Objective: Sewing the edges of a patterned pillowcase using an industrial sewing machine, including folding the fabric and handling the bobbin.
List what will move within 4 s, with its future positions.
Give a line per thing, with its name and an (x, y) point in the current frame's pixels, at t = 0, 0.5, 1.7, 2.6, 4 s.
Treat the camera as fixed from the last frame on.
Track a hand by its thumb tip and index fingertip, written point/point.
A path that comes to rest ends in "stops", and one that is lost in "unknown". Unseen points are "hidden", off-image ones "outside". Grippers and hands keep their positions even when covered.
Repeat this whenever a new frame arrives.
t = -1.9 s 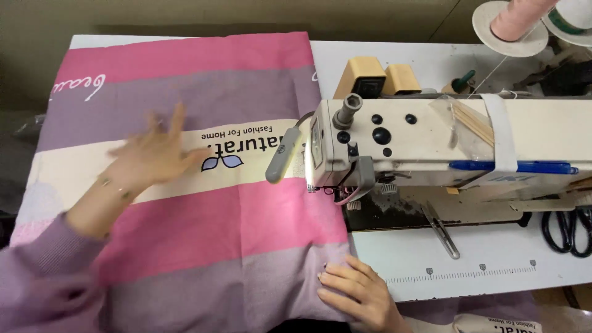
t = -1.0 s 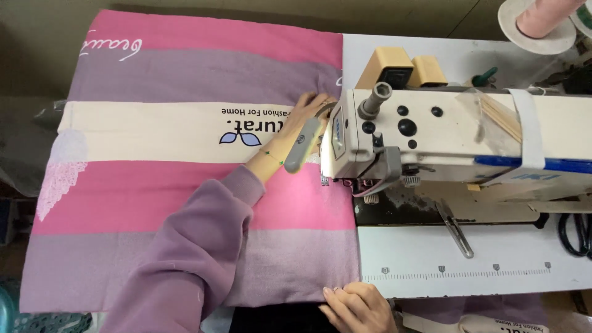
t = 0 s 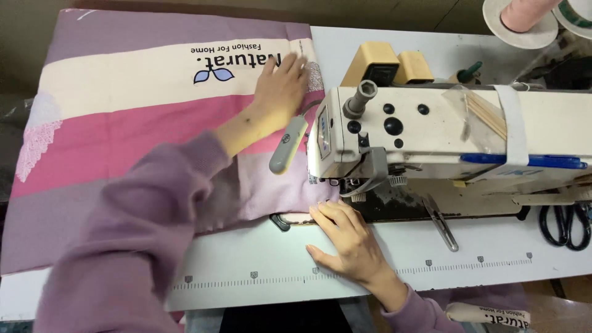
pink and purple striped pillowcase: (171, 116) (171, 130) (166, 150) outside (203, 213)
left hand: (291, 101)/(305, 70) (39, 203)/(57, 191) outside/(7, 215) (98, 290)/(82, 244) (324, 99)/(307, 99)
right hand: (307, 244)/(313, 209) (306, 251)/(313, 212) (192, 272)/(181, 241) outside (336, 306)/(317, 292)

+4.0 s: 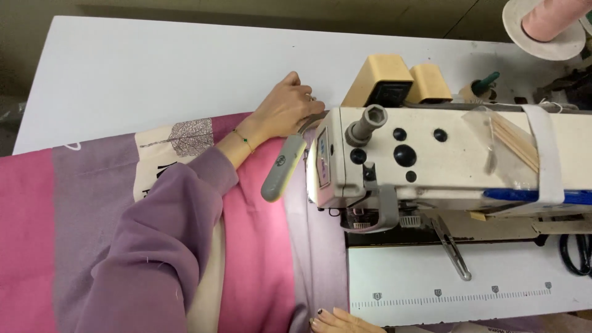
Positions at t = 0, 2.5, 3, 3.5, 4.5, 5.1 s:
pink and purple striped pillowcase: (190, 240) (159, 221) (177, 166) (180, 145) (163, 241) (165, 189)
left hand: (327, 116)/(308, 115) (322, 137)/(315, 149) (339, 112)/(319, 90) (346, 72)/(321, 42) (214, 162)/(213, 146) (329, 112)/(321, 113)

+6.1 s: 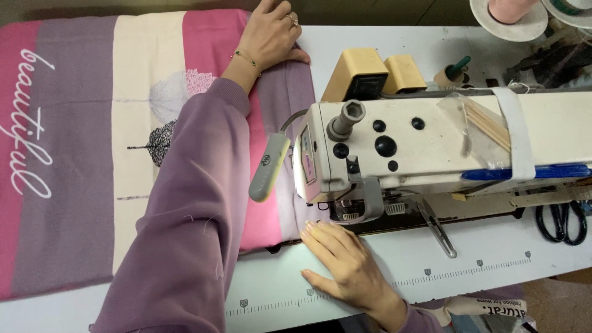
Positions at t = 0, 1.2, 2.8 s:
pink and purple striped pillowcase: (153, 143) (121, 163) outside
left hand: (313, 63)/(290, 29) outside (24, 270)/(1, 231)
right hand: (302, 268)/(304, 235) (300, 288)/(303, 254) outside

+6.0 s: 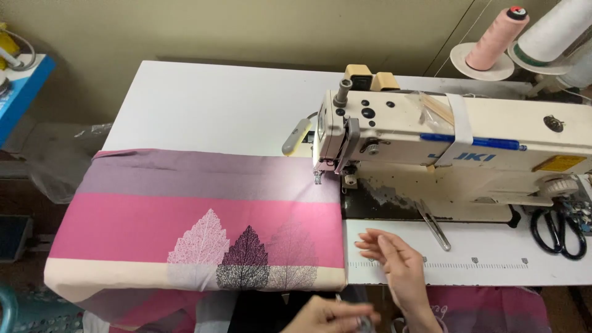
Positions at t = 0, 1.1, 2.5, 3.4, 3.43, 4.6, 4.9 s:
round metal bobbin case: (365, 325) (273, 200) stops
small metal bobbin: hidden (295, 212) (310, 247) (316, 226) (311, 221) hidden hidden
left hand: (360, 324)/(373, 309) (297, 215)/(295, 201) (312, 260)/(311, 237) (315, 231)/(314, 220) (313, 226)/(311, 215) (290, 294)/(295, 294) (296, 293)/(297, 287)
right hand: (381, 239)/(368, 231) (320, 194)/(332, 181) (327, 240)/(329, 242) (324, 224)/(323, 219) (320, 226)/(319, 224) (339, 269)/(337, 272) (326, 279)/(326, 282)

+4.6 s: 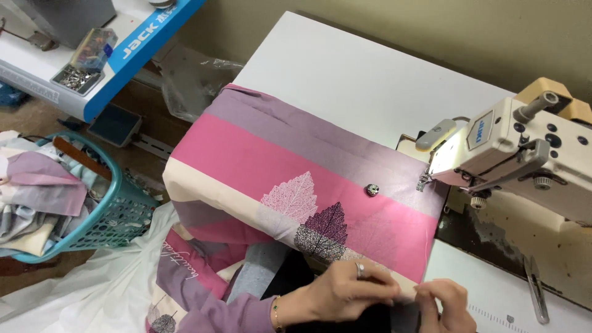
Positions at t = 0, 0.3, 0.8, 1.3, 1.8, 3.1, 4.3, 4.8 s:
left hand: (389, 291)/(398, 294) (394, 293)/(403, 289) (373, 263)/(395, 266) (384, 258)/(405, 264) (393, 239)/(407, 233) (379, 304)/(390, 291) (392, 283)/(401, 275) (388, 254)/(411, 259)
right hand: (421, 287)/(418, 290) (403, 291)/(398, 292) (386, 292)/(385, 301) (405, 277)/(399, 284) (411, 248)/(405, 249) unknown

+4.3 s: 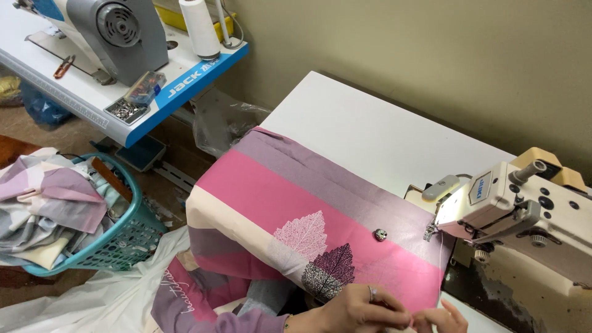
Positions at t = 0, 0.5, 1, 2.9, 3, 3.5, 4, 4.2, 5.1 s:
left hand: (399, 327)/(407, 319) (395, 299)/(417, 304) (415, 293)/(425, 295) outside (401, 325)/(413, 332) (415, 307)/(425, 309) (417, 292)/(427, 292) (418, 286)/(428, 286) (413, 330)/(425, 326)
right hand: (424, 316)/(415, 322) (427, 294)/(420, 297) (433, 280)/(428, 285) unknown

